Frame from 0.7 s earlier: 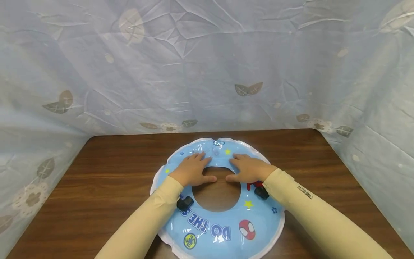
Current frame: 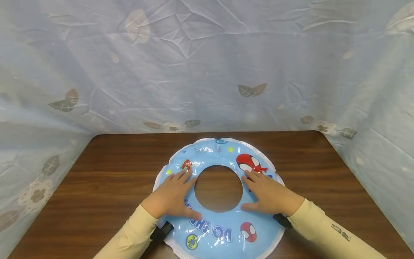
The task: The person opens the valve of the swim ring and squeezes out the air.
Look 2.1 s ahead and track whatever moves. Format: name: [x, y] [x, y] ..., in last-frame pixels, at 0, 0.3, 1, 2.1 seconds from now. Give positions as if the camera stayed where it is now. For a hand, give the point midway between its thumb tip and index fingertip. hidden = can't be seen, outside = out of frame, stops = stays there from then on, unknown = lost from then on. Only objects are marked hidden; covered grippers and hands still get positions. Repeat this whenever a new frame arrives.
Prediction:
left hand: [199, 195] [200, 197] [201, 204] [193, 201]
right hand: [240, 191] [240, 193] [238, 202] [249, 201]

